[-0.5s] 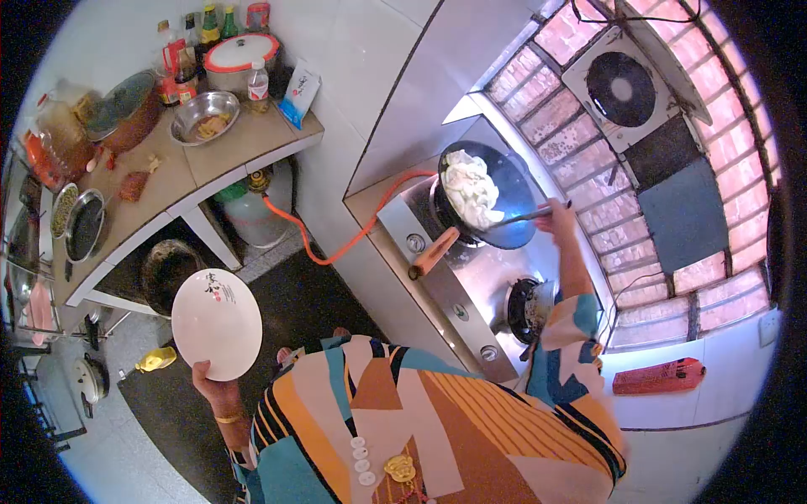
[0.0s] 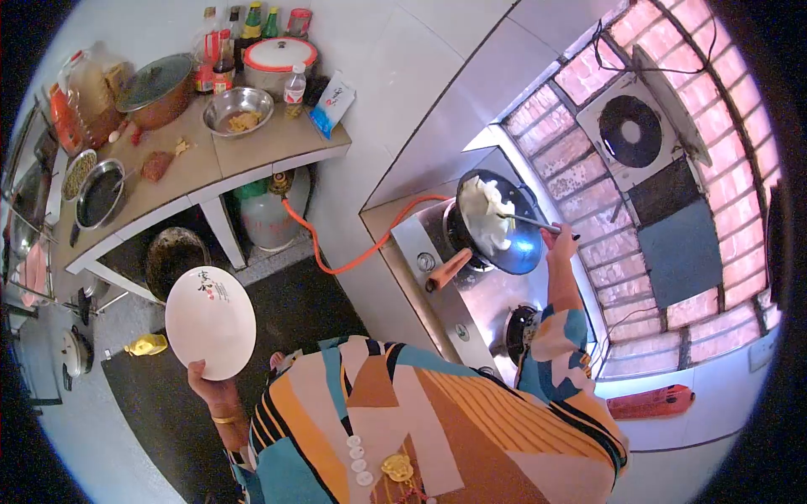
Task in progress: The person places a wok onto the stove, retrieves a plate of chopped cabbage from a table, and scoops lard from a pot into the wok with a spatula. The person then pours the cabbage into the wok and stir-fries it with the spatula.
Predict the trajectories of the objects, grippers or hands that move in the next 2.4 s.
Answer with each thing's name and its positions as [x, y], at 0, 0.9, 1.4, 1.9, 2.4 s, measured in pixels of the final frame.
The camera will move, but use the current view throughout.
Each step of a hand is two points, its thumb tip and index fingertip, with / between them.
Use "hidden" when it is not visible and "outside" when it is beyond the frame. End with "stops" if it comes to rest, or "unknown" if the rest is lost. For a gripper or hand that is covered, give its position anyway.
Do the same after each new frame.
white plate with black print: [211, 323] [201, 347] [212, 337] [199, 344] [201, 348]
metal spatula with dark handle: [530, 222] [525, 241] [530, 242] [526, 213] [511, 225]
left hand: [199, 363]/[198, 337] [194, 386]/[189, 360] [202, 375]/[200, 350] [191, 382]/[187, 357] [195, 387]/[191, 362]
right hand: [562, 223]/[554, 225] [549, 225]/[544, 228] [560, 216]/[553, 226] [559, 211]/[552, 214] [518, 221]/[519, 225]

